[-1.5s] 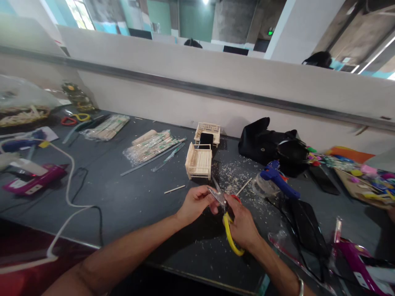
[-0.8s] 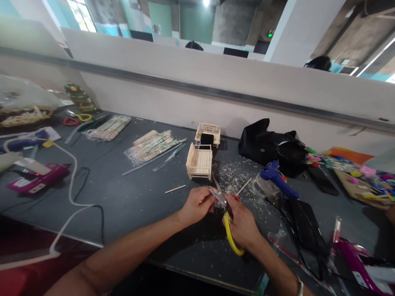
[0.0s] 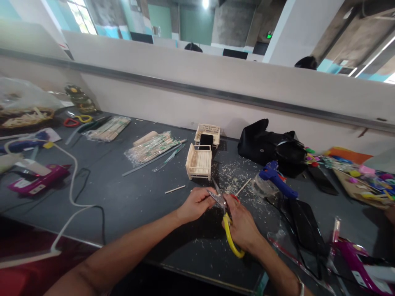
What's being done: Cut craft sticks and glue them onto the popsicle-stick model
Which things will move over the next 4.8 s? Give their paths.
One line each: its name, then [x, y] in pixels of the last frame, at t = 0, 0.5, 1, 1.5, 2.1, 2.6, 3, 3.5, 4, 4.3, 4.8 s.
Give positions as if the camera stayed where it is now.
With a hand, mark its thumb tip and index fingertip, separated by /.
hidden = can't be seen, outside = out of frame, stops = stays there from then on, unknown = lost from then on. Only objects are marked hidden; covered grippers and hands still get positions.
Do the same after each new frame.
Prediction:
scissors with yellow and red handles: [225, 211] [224, 210] [224, 210] [225, 212] [225, 213] [225, 216] [223, 215] [231, 204] [245, 193] [252, 187] [262, 189]
left hand: [220, 196]/[214, 206] [220, 195]/[216, 204] [217, 197]/[216, 204] [218, 198]/[218, 207] [219, 203]/[225, 193] [217, 205]/[219, 200] [218, 204]/[217, 202] [218, 186]/[217, 184] [214, 185]/[214, 185] [212, 188]/[218, 190] [226, 185]/[231, 188]
right hand: [227, 221]/[217, 199] [227, 221]/[218, 206] [227, 221]/[217, 199] [226, 223]/[215, 204] [226, 226]/[219, 212] [226, 228]/[217, 216] [224, 230]/[218, 218] [229, 218]/[224, 206] unknown

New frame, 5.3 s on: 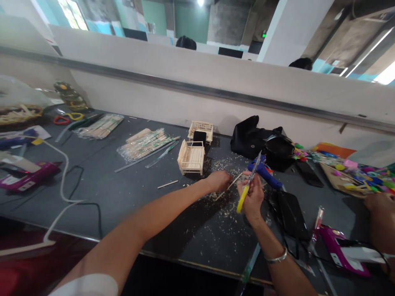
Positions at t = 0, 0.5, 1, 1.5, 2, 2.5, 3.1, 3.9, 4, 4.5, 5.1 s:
scissors with yellow and red handles: [251, 179] [247, 178] [245, 179] [228, 196] [219, 203] [222, 203] [217, 212] [217, 210] [217, 209] [216, 207] [217, 203]
short wooden stick piece: hidden hidden hidden [201, 174] [203, 182] [205, 176] [203, 192] [202, 190] [202, 189] [204, 183] [204, 181]
left hand: [227, 185]/[227, 187] [204, 182]/[204, 185] [203, 176]/[206, 176] [204, 176]/[201, 174] [207, 186]/[199, 182] [205, 188]/[208, 175] [203, 200]/[206, 196] [203, 198]/[206, 194] [203, 196]/[206, 194] [204, 190]/[209, 181] [205, 184]/[208, 187]
right hand: [239, 181]/[242, 175] [238, 181]/[239, 176] [235, 182]/[237, 176] [220, 195]/[219, 184] [213, 204]/[208, 190] [212, 206]/[209, 196] [207, 216]/[206, 209] [206, 216]/[203, 206] [205, 216]/[202, 205] [214, 217]/[203, 199] [218, 211]/[209, 190]

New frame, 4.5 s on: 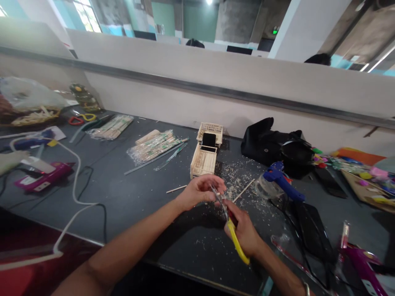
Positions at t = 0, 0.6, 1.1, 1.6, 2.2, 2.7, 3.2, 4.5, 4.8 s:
scissors with yellow and red handles: [227, 215] [228, 210] [228, 211] [229, 210] [228, 210] [227, 212] [227, 211] [230, 224] [230, 223]
short wooden stick piece: [216, 191] [216, 188] [217, 190] [217, 189] [216, 189] [218, 192] [217, 191] [219, 206] [218, 204]
left hand: [218, 199]/[221, 189] [217, 191]/[220, 195] [219, 194]/[220, 198] [219, 193]/[222, 198] [220, 194]/[220, 199] [223, 192]/[216, 203] [222, 193]/[215, 204] [222, 216]/[224, 211] [223, 219]/[224, 213]
right hand: [225, 226]/[213, 206] [229, 220]/[220, 197] [228, 221]/[219, 202] [228, 220]/[220, 198] [228, 222]/[220, 202] [227, 222]/[222, 210] [228, 224]/[221, 207] [231, 236]/[216, 219] [231, 237]/[217, 219]

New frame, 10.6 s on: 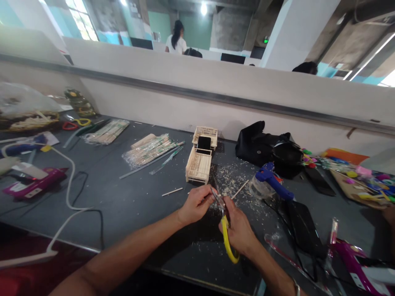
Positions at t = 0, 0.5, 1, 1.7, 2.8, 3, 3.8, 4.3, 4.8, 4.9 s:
scissors with yellow and red handles: [224, 212] [224, 212] [223, 210] [225, 217] [224, 205] [223, 204] [223, 204] [226, 200] [242, 197] [243, 197]
short wooden stick piece: [214, 192] [214, 191] [213, 189] [215, 200] [217, 194] [217, 193] [215, 192] [214, 189] [213, 184] [212, 184]
left hand: [218, 195]/[217, 201] [219, 195]/[217, 202] [220, 195]/[216, 200] [217, 206]/[219, 201] [220, 190]/[215, 201] [219, 191]/[215, 201] [220, 188]/[211, 201] [220, 189]/[212, 197] [215, 186]/[217, 186] [214, 185]/[217, 184]
right hand: [223, 226]/[217, 209] [223, 226]/[217, 210] [223, 224]/[217, 208] [228, 231]/[213, 214] [227, 218]/[222, 201] [227, 218]/[222, 201] [227, 214]/[223, 202] [230, 210]/[226, 199] [244, 204]/[241, 195] [246, 207]/[242, 197]

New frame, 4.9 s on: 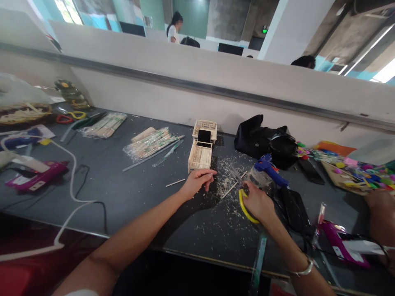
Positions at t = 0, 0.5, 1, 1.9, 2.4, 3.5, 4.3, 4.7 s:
scissors with yellow and red handles: [242, 187] [237, 187] [233, 187] [228, 193] [227, 194] [227, 196] [228, 194] [231, 190]
left hand: [215, 175]/[217, 175] [218, 173]/[218, 170] [219, 172]/[219, 169] [221, 180]/[212, 177] [221, 184]/[212, 178] [219, 185]/[214, 178] [222, 181]/[215, 183] [220, 178]/[217, 180]
right hand: [245, 195]/[241, 187] [233, 187]/[231, 174] [229, 187]/[229, 175] [226, 192]/[223, 179] [225, 193]/[222, 180] [230, 201]/[221, 187] [231, 200]/[223, 186] [234, 196]/[227, 185]

